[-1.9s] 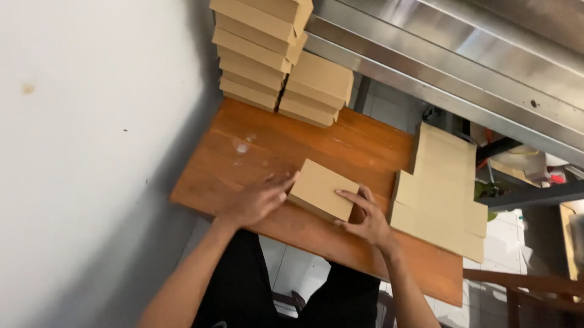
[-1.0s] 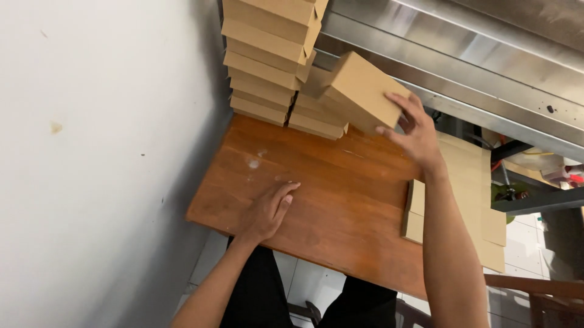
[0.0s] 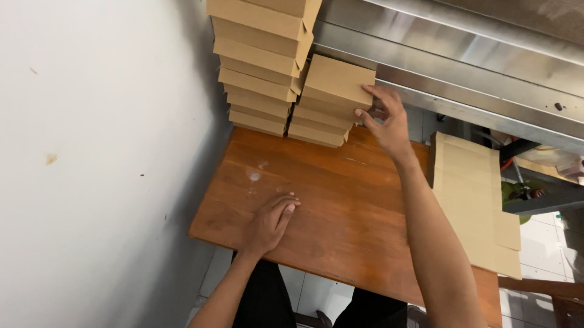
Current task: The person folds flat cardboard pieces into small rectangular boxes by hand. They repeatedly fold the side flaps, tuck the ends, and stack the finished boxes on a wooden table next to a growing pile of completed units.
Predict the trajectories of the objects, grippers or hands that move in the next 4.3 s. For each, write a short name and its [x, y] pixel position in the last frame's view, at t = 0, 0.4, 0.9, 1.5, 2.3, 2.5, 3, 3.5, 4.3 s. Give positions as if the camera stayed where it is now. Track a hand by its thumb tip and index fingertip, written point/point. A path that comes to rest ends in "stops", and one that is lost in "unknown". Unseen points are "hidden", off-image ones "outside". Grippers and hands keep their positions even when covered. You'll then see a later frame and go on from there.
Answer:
brown cardboard box blank: [471, 202] [471, 202] [471, 202] [471, 209] [495, 198] [533, 200] [361, 231] [347, 222] [351, 214]
left hand: [291, 205]/[299, 204] [293, 207]/[299, 207] [294, 209]/[300, 209] [295, 215]/[302, 215] [295, 217]/[301, 217] [296, 215]/[302, 213] [294, 213]/[299, 210] [292, 212]/[298, 205] [315, 247]/[322, 230]
right hand: [357, 112]/[367, 85] [354, 112]/[368, 86] [405, 230]/[425, 214] [426, 250]/[429, 240] [514, 253]/[512, 244] [560, 261]/[555, 243] [310, 277]/[305, 269] [353, 287]/[355, 261] [316, 261]/[316, 237]

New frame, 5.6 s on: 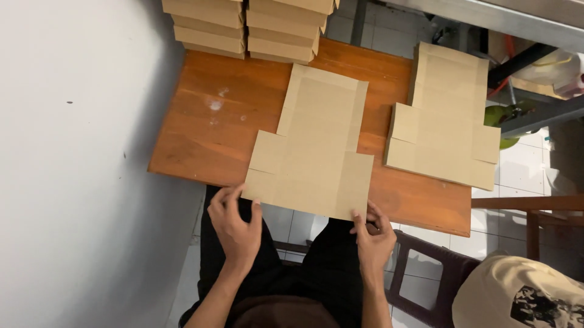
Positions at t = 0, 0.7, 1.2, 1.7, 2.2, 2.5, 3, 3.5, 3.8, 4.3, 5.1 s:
brown cardboard box blank: [318, 146] [319, 137] [318, 142] [319, 141] [319, 141] [320, 142] [319, 147] [319, 148] [319, 148] [317, 146] [324, 130]
left hand: [256, 201]/[245, 187] [297, 213]/[298, 196] [271, 210]/[298, 190] [282, 210]/[289, 205] [280, 200]/[268, 181] [281, 197]/[270, 183] [276, 194]/[272, 198] [278, 197]/[273, 189] [275, 189]/[273, 180] [270, 180]/[272, 165] [291, 146]/[280, 125]
right hand: [357, 211]/[366, 200] [312, 219]/[315, 197] [323, 216]/[316, 199] [320, 216]/[323, 212] [339, 217]/[364, 202] [350, 211]/[350, 215] [353, 211]/[379, 192] [356, 205]/[374, 192] [357, 203]/[360, 184] [366, 204]/[362, 181] [347, 162]/[362, 135]

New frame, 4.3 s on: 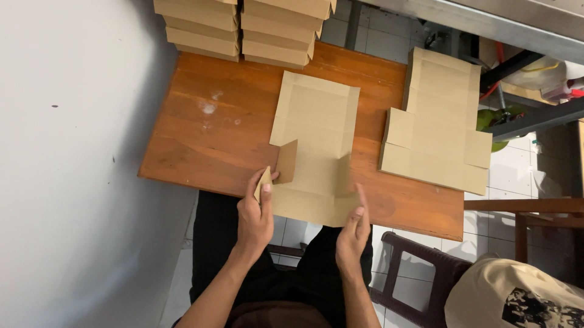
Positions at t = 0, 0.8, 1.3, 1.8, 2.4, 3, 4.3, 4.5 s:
brown cardboard box blank: [313, 151] [320, 135] [320, 134] [320, 134] [328, 142] [322, 164] [317, 151] [317, 151]
left hand: [266, 186]/[267, 171] [287, 151]/[276, 130] [285, 146]/[274, 125] [283, 153]/[288, 130] [298, 158]/[290, 137] [291, 134]/[298, 125] [291, 159]/[277, 121] [289, 158]/[277, 126]
right hand: [362, 210]/[357, 186] [343, 166]/[358, 140] [343, 173]/[369, 140] [346, 171]/[350, 142] [350, 176]/[355, 158] [361, 165]/[378, 129] [351, 163]/[360, 145] [351, 163]/[360, 145]

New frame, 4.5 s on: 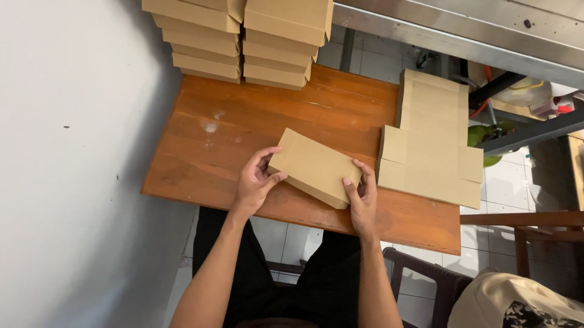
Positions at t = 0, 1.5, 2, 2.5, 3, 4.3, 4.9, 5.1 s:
left hand: [288, 175]/[276, 145] [312, 190]/[295, 149] [320, 202]/[300, 148] [270, 167]/[281, 149] [280, 175]/[280, 160] [279, 182]/[289, 157] [269, 181]/[272, 131] [270, 182]/[277, 162]
right hand: [348, 180]/[356, 162] [330, 191]/[352, 174] [323, 196]/[341, 163] [320, 204]/[334, 160] [329, 199]/[333, 162] stops

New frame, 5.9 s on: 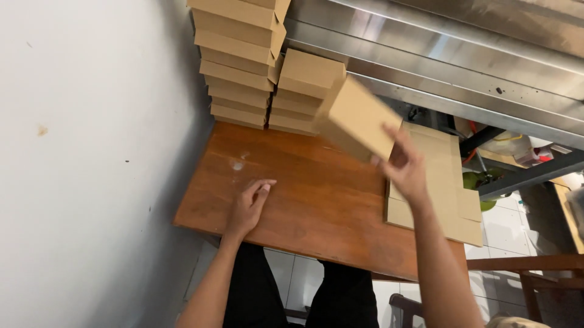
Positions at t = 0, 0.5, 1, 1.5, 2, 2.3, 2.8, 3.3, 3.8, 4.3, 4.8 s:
brown cardboard box blank: [359, 120] [324, 49] [315, 57] stops
brown cardboard box blank: [438, 185] [438, 185] [438, 185] [438, 185] [442, 181] [444, 180] [521, 150] [347, 210] [332, 206] [334, 198] [337, 191]
left hand: [267, 186]/[276, 182] [264, 182]/[273, 182] [264, 182]/[272, 182] [264, 185]/[273, 183] [269, 187]/[278, 185] [269, 188]/[278, 186] [268, 187]/[276, 185] [265, 187]/[274, 185] [265, 186]/[274, 185] [302, 210]/[310, 199] [305, 226]/[311, 206]
right hand: [372, 159]/[387, 126] [346, 81]/[347, 46] [340, 97]/[368, 45] [397, 232]/[401, 214] [414, 223]/[411, 217] [426, 220]/[424, 216] [527, 198]/[534, 196] [309, 263]/[304, 260] [333, 271]/[321, 238] [325, 228]/[330, 210] [306, 249]/[309, 224]

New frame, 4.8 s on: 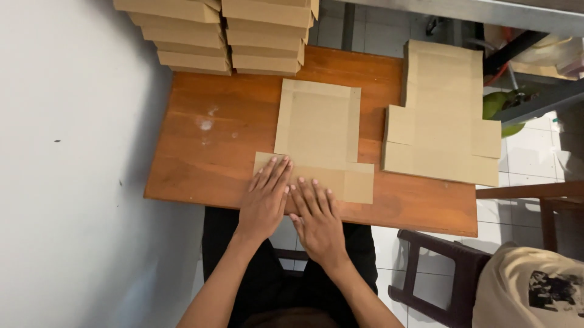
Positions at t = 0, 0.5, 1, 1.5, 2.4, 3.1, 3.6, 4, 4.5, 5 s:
brown cardboard box blank: [316, 149] [314, 144] [311, 148] [311, 160] [312, 154] [310, 158] [312, 162] [318, 169] [318, 168] [324, 157]
left hand: [286, 188]/[292, 165] [291, 190]/[289, 161] [280, 191]/[293, 184] [262, 223]/[246, 221] [297, 224]/[298, 199] [301, 234]/[288, 207] [274, 212]/[272, 198] [278, 215]/[274, 206] [276, 195]/[273, 177] [297, 162]/[271, 143]
right hand: [290, 214]/[291, 186] [357, 220]/[363, 193] [375, 225]/[392, 203] [359, 225]/[359, 244] [325, 226]/[320, 208] [325, 235]/[343, 215] [353, 222]/[354, 209] [355, 229]/[366, 227] [363, 208]/[354, 191] [354, 174]/[372, 155]

